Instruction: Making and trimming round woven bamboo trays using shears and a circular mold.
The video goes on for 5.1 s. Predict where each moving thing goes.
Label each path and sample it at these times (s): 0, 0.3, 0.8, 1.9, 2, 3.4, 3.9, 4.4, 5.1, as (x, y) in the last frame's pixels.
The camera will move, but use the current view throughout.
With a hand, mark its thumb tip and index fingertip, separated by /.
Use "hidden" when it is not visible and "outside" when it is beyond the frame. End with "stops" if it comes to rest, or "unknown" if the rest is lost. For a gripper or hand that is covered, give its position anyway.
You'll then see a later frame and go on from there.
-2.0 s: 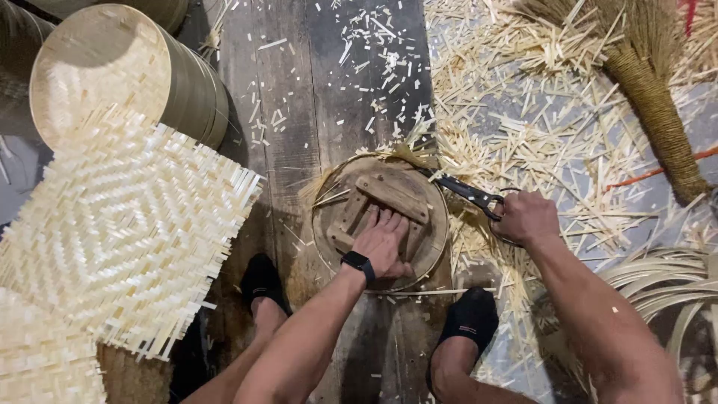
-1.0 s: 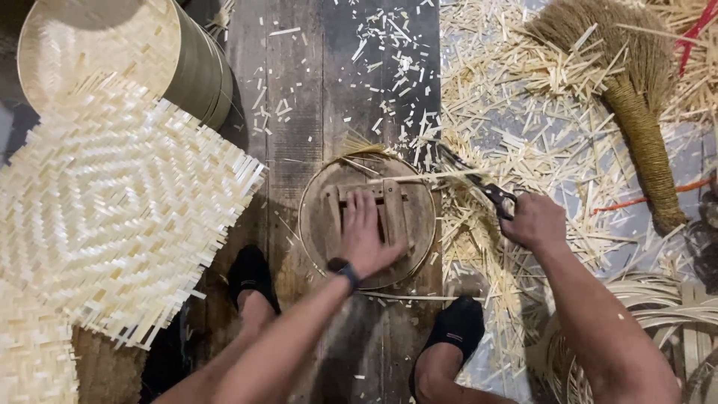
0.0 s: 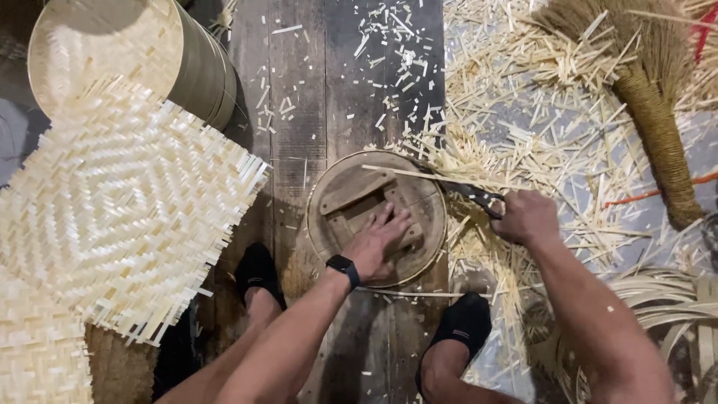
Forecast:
black metal shears: (469, 192) (449, 180) (563, 269) (526, 191) stops
round wooden mold: (376, 219) (377, 219) (367, 222) (378, 221) (378, 221) (391, 210) (392, 243) (447, 220) (395, 224)
round woven bamboo tray: (376, 219) (377, 220) (369, 221) (381, 217) (380, 217) (391, 211) (408, 205) outside outside
diamond-pattern woven bamboo mat: (121, 205) (121, 205) (121, 205) (121, 205) (121, 205) (121, 205) (121, 205) (121, 205) (257, 137)
left hand: (388, 263)/(411, 219) (376, 260)/(411, 222) (371, 266)/(399, 237) (413, 157)/(404, 155) (414, 156)/(406, 151) (339, 248)/(339, 247) (340, 254)/(350, 254) (272, 207)/(245, 161) (272, 254)/(270, 213)
right hand: (493, 213)/(510, 223) (465, 205)/(487, 203) (547, 276)/(566, 277) (444, 221)/(444, 224) (444, 220)/(444, 224) (385, 260)/(395, 223) (410, 290)/(417, 246) (500, 225)/(468, 222) (444, 246)/(433, 250)

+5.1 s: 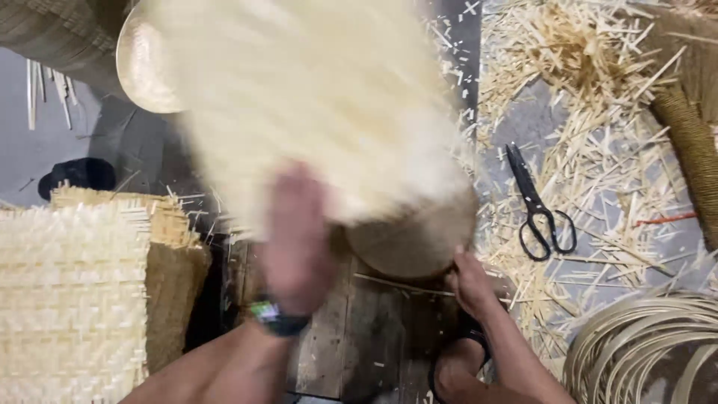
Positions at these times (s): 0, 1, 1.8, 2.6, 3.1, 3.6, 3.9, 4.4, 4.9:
diamond-pattern woven bamboo mat: (314, 107) (415, 205) (416, 203) (400, 193) (416, 203) stops
thin bamboo hoop: hidden hidden hidden outside outside (498, 284) (481, 262) (437, 100) (435, 175)
left hand: (308, 215)/(312, 177) (348, 214)/(339, 209) (351, 204)/(337, 201) (343, 195)/(320, 187) (351, 195)/(310, 163) (474, 103)/(461, 183) (403, 108)/(403, 181) (313, 119)/(335, 124) (332, 115)/(329, 138)
right hand: (459, 250)/(447, 254) (408, 245)/(414, 213) (489, 245)/(509, 215) outside outside (459, 180)/(533, 165) (406, 190)/(456, 176) (583, 113)/(575, 84) (552, 127)/(543, 118)

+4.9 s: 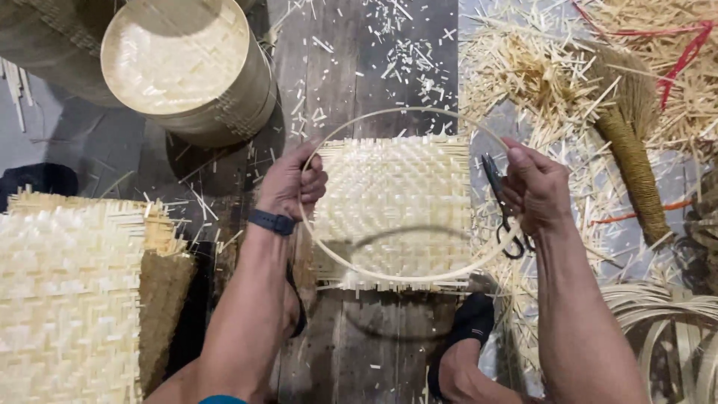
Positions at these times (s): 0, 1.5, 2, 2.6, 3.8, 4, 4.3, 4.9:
diamond-pattern woven bamboo mat: (390, 213) (390, 213) (390, 213) (398, 190) (385, 178) (385, 178) (381, 219) (398, 218)
thin bamboo hoop: (409, 194) (392, 212) (392, 219) (399, 209) (385, 179) (385, 179) (381, 220) (397, 219)
left hand: (313, 140)/(311, 163) (324, 219)/(320, 212) (323, 211)/(319, 208) (392, 142)/(394, 138) (311, 159)/(311, 168) (310, 163)/(308, 169) (312, 191)/(323, 198) (320, 182)/(326, 188)
right hand: (513, 150)/(502, 142) (456, 205)/(463, 202) (456, 213)/(464, 203) (396, 203)/(393, 190) (508, 136)/(516, 146) (512, 174)/(514, 172) (444, 204)/(446, 217) (481, 214)/(459, 216)

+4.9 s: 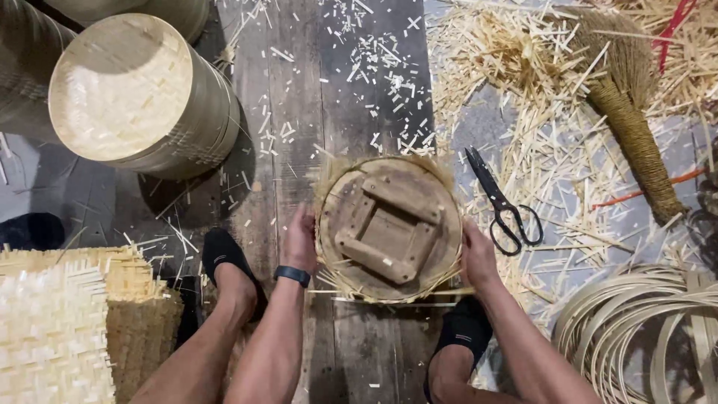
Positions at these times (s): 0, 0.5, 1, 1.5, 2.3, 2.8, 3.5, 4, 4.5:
black metal shears: (500, 203) (500, 218) (451, 216) (452, 203) (436, 194) (439, 197) (457, 212) (445, 206) (443, 210)
round wooden mold: (388, 228) (382, 236) (382, 228) (380, 231) (375, 233) (374, 235) (370, 242) (357, 234) (361, 237)
diamond-pattern woven bamboo mat: (388, 228) (382, 237) (381, 229) (379, 232) (374, 234) (373, 236) (370, 242) (357, 234) (361, 237)
thin bamboo hoop: (388, 229) (382, 237) (381, 229) (379, 232) (374, 234) (373, 236) (370, 242) (357, 234) (361, 237)
left hand: (300, 203)/(311, 205) (413, 207)/(368, 191) (417, 235)/(396, 198) (412, 246)/(399, 203) (410, 236)/(374, 210) (408, 262)/(379, 216) (404, 255)/(387, 221) (400, 253)/(372, 199) (394, 272)/(390, 212)
right hand: (475, 217)/(454, 220) (499, 255)/(511, 239) (466, 245)/(487, 235) (475, 219)/(488, 222) (452, 222)/(473, 203) (457, 216)/(474, 214) (477, 224)/(494, 218) (467, 224)/(490, 225) (459, 230)/(484, 225)

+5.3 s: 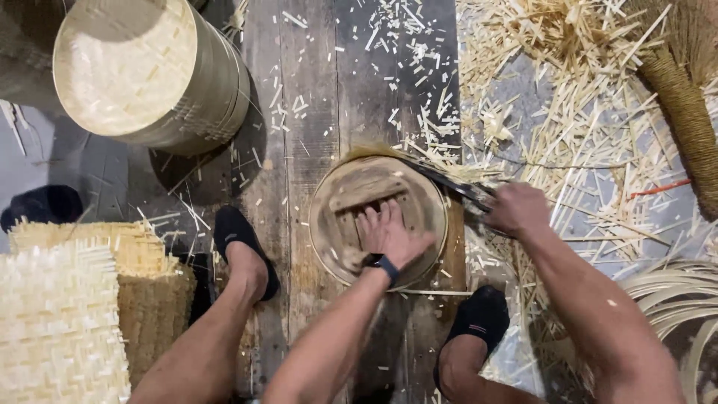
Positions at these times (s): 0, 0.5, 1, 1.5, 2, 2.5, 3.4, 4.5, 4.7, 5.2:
black metal shears: (469, 192) (474, 188) (469, 186) (462, 188) (452, 186) (528, 200) (538, 211) stops
round wooden mold: (378, 221) (380, 220) (383, 225) (383, 231) (383, 233) (380, 235) (380, 235) (380, 235) (380, 235) (383, 240)
diamond-pattern woven bamboo mat: (378, 221) (380, 220) (383, 225) (383, 231) (383, 234) (371, 234) (387, 238) (385, 232) (387, 230) (386, 237)
thin bamboo hoop: (378, 221) (380, 220) (383, 225) (383, 231) (383, 234) (371, 234) (387, 238) (385, 232) (387, 230) (386, 237)
left hand: (432, 230)/(384, 196) (422, 260)/(395, 207) (399, 279)/(403, 226) (384, 276)/(403, 246) (377, 271)/(396, 262) (426, 232)/(423, 226) (415, 174)/(417, 170) (320, 228)/(319, 230) (349, 284)/(346, 274) (341, 266)/(338, 268)
right hand: (486, 216)/(505, 208) (492, 201)/(507, 206) (485, 215)/(506, 212) (488, 208)/(504, 210) (481, 207)/(495, 200) (516, 234)/(552, 223) (450, 236)/(455, 240) (451, 248)/(453, 245) (446, 270)/(448, 268) (391, 260)/(412, 224)

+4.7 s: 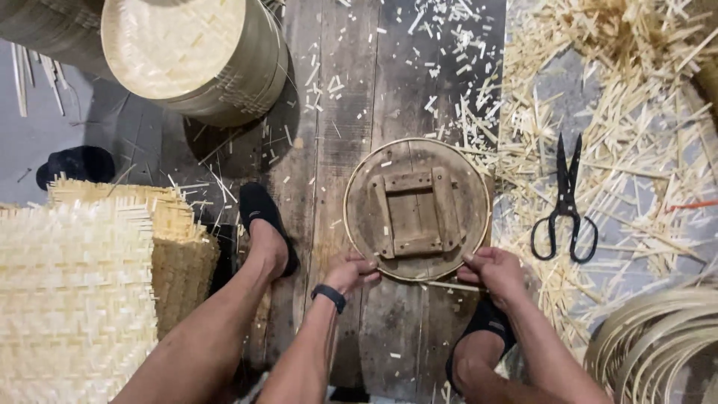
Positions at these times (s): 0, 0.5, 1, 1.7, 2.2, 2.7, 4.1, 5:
round wooden mold: (416, 210) (416, 215) (436, 209) (446, 196) (439, 204) hidden hidden hidden
diamond-pattern woven bamboo mat: (416, 210) (417, 215) (405, 231) outside stops
thin bamboo hoop: (416, 210) (417, 215) (412, 230) outside stops
square woven bamboo mat: (72, 303) (72, 303) (72, 303) (72, 303) outside (428, 205) (423, 195) (409, 181)
left hand: (370, 264)/(368, 254) (365, 245)/(362, 247) (388, 269)/(391, 266) (195, 256)/(83, 227) (165, 291)/(130, 256) (424, 286)/(443, 261) (362, 200)/(355, 195) (363, 184)/(343, 185)
right hand: (469, 256)/(471, 255) (419, 237)/(441, 205) (444, 218)/(435, 189) (507, 191)/(475, 171) (490, 239)/(483, 232) (506, 214)/(501, 213) (444, 225)/(448, 189) outside

